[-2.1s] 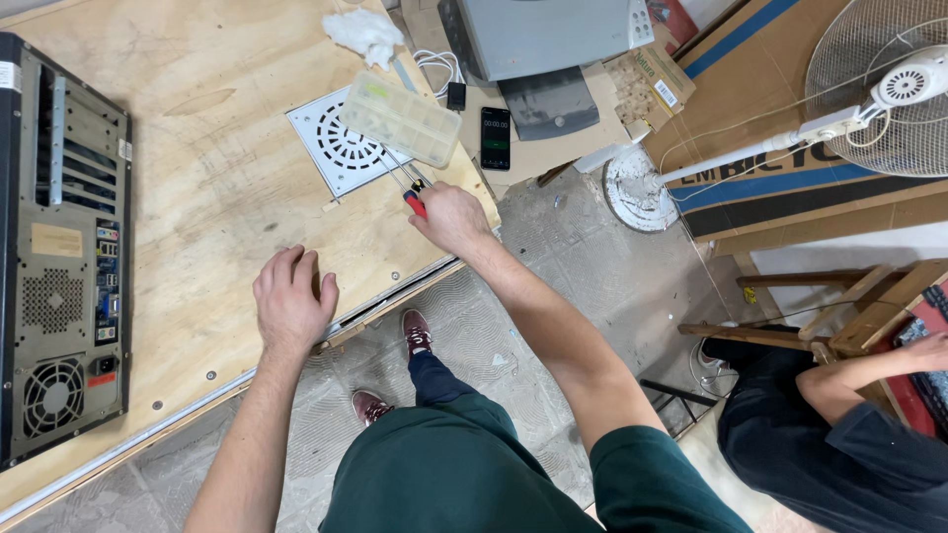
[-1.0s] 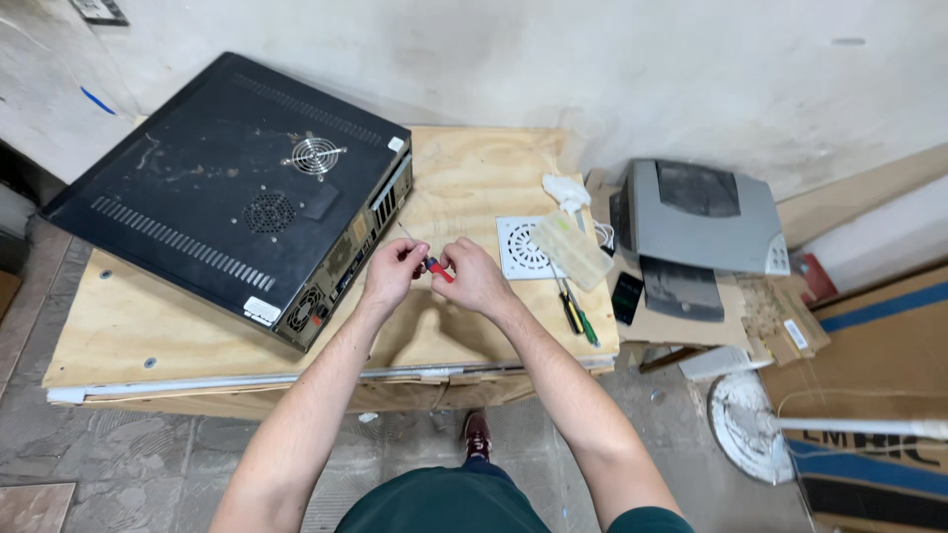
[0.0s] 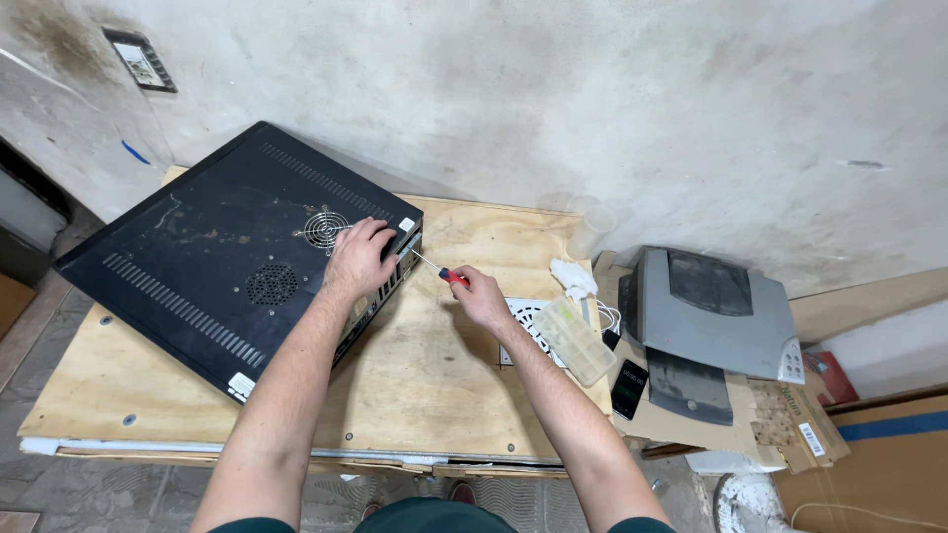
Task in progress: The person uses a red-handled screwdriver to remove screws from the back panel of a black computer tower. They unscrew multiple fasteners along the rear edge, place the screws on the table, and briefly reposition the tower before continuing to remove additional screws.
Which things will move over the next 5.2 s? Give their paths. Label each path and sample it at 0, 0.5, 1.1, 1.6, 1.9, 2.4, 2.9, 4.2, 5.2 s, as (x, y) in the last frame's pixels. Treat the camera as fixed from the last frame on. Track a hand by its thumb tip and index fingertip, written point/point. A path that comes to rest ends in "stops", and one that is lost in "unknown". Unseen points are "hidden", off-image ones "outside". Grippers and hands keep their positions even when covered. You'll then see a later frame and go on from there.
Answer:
right hand: (453, 284)/(449, 279) (447, 276)/(440, 274) (447, 276)/(440, 275) (447, 274)/(441, 273) (441, 271)/(439, 265) (442, 262)/(450, 251) (446, 267)/(446, 253) (451, 263)/(451, 259) (441, 262)/(443, 265)

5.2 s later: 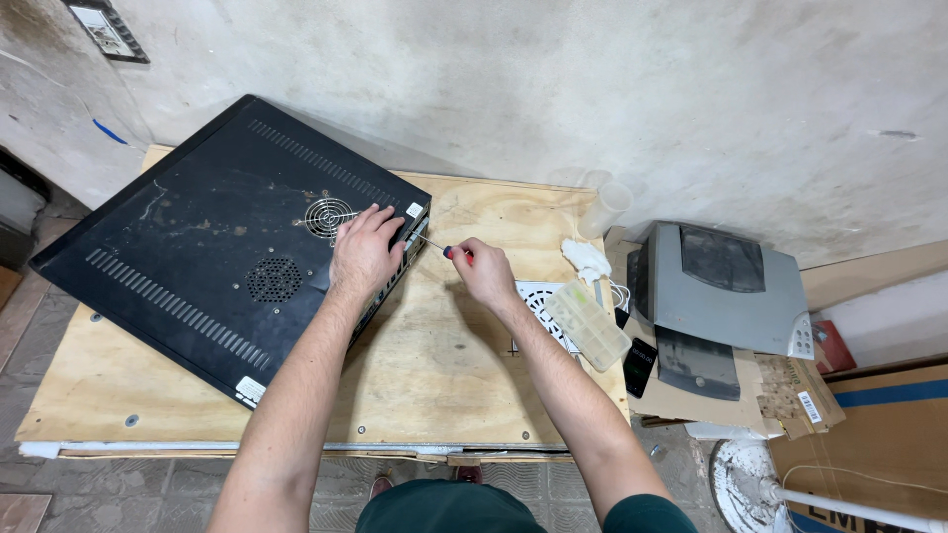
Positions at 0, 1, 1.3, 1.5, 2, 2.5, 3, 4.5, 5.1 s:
right hand: (454, 249)/(456, 251) (454, 252)/(464, 235) (487, 226)/(469, 245) (466, 248)/(465, 237) (462, 248)/(465, 239) (462, 249)/(465, 256) (479, 229)/(472, 235) (452, 252)/(460, 266) (452, 252)/(457, 259)

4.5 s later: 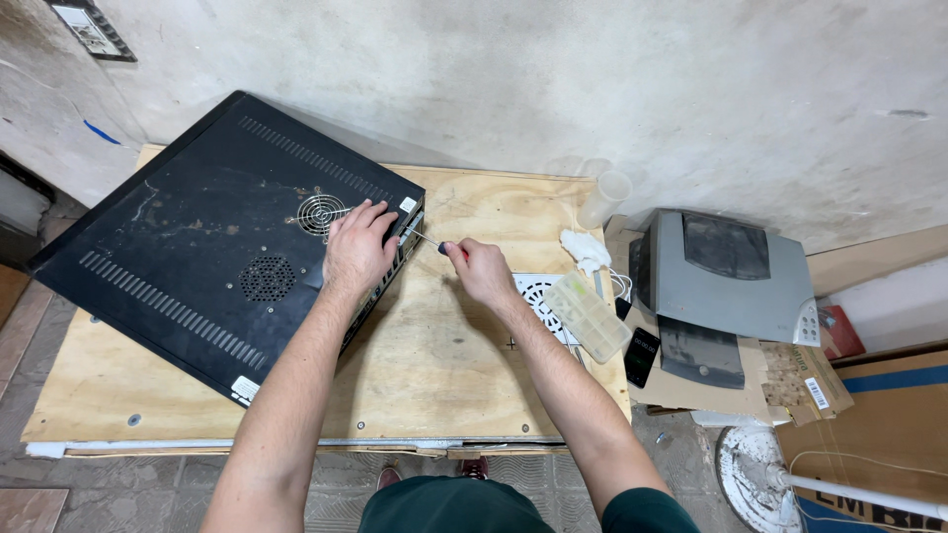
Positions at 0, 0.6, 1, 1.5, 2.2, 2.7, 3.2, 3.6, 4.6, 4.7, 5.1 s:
red-handled screwdriver: (447, 249) (446, 245) (447, 248) (451, 250) (424, 214) (416, 216) (412, 217) (413, 217) (428, 224) (419, 222) (412, 219)
right hand: (447, 244)/(456, 258) (447, 245)/(453, 251) (442, 256)/(450, 241) (455, 257)/(455, 242) (403, 221)/(413, 219) (400, 228)/(408, 218) (401, 228)/(412, 217) (402, 227)/(412, 216) (412, 231)/(419, 220) (408, 228)/(416, 216) (400, 227)/(410, 217)

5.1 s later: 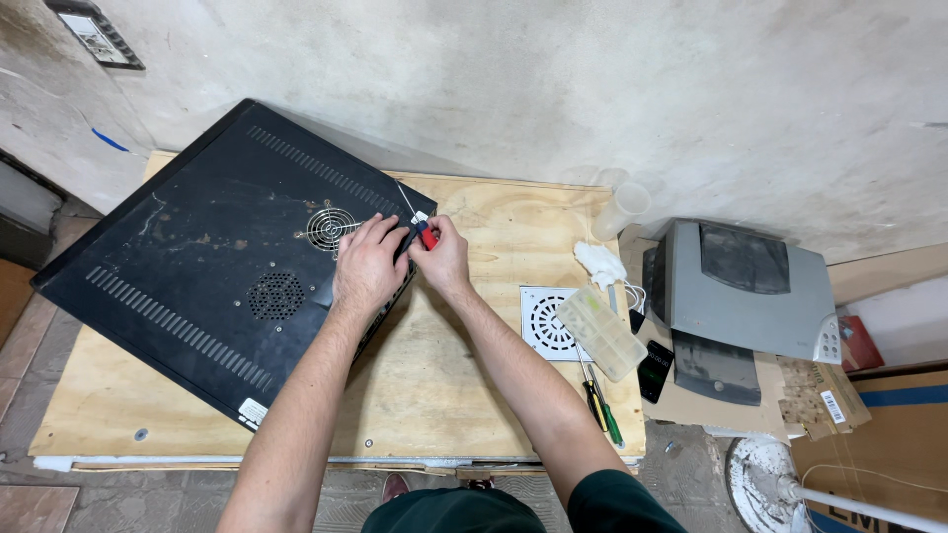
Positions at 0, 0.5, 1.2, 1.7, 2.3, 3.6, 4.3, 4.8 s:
red-handled screwdriver: (425, 232) (428, 231) (464, 265) (464, 266) (463, 263) (464, 258) (462, 251) (467, 244)
left hand: (405, 255)/(407, 231) (406, 254)/(407, 230) (407, 253)/(407, 227) (407, 253)/(406, 228) (405, 251)/(400, 226) (442, 236)/(442, 232) (452, 241)/(456, 243) (446, 251)/(443, 233)
right hand: (413, 241)/(423, 230) (418, 242)/(425, 230) (461, 269)/(458, 254) (461, 271)/(458, 254) (465, 270)/(455, 251) (467, 268)/(461, 260) (468, 256)/(463, 251) (474, 244)/(476, 239)

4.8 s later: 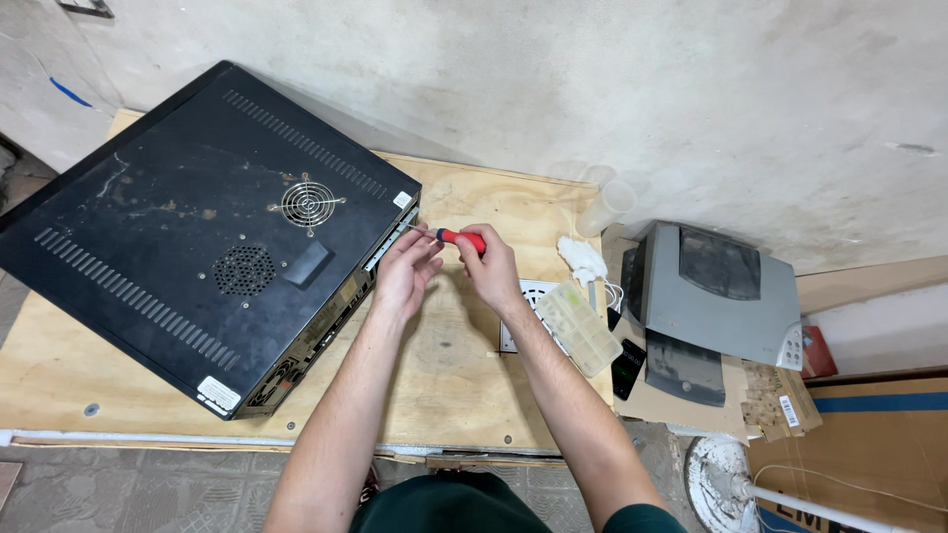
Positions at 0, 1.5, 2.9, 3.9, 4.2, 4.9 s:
red-handled screwdriver: (452, 237) (450, 243) (441, 293) (349, 385) (352, 382) (340, 383)
left hand: (430, 243)/(427, 224) (436, 235)/(433, 225) (401, 273)/(411, 268) (297, 361)/(302, 348) (300, 357)/(305, 343) (305, 360)/(307, 345)
right hand: (459, 237)/(461, 232) (457, 254)/(460, 238) (454, 306)/(451, 289) (351, 403)/(345, 390) (352, 396)/(347, 389) (343, 401)/(342, 380)

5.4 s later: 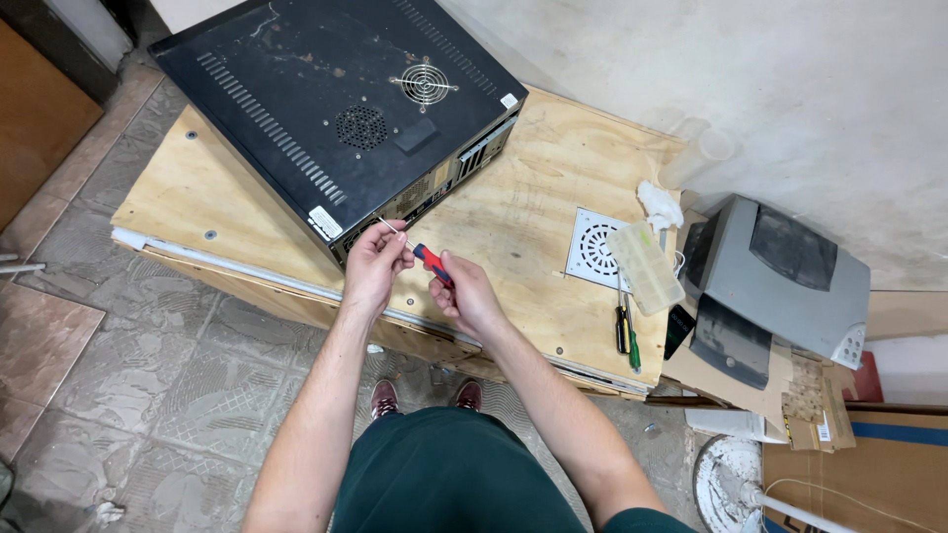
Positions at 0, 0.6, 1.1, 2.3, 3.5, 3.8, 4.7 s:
left hand: (403, 235)/(403, 223) (397, 234)/(404, 226) (424, 246)/(427, 242) (367, 228)/(361, 187) (366, 237)/(361, 193) (362, 232)/(362, 190) (362, 224)/(361, 192)
right hand: (443, 252)/(432, 267) (439, 268)/(428, 279) (412, 282)/(436, 264) (441, 244)/(416, 266) (437, 255)/(444, 251) (428, 266)/(429, 252) (426, 259)/(420, 274)

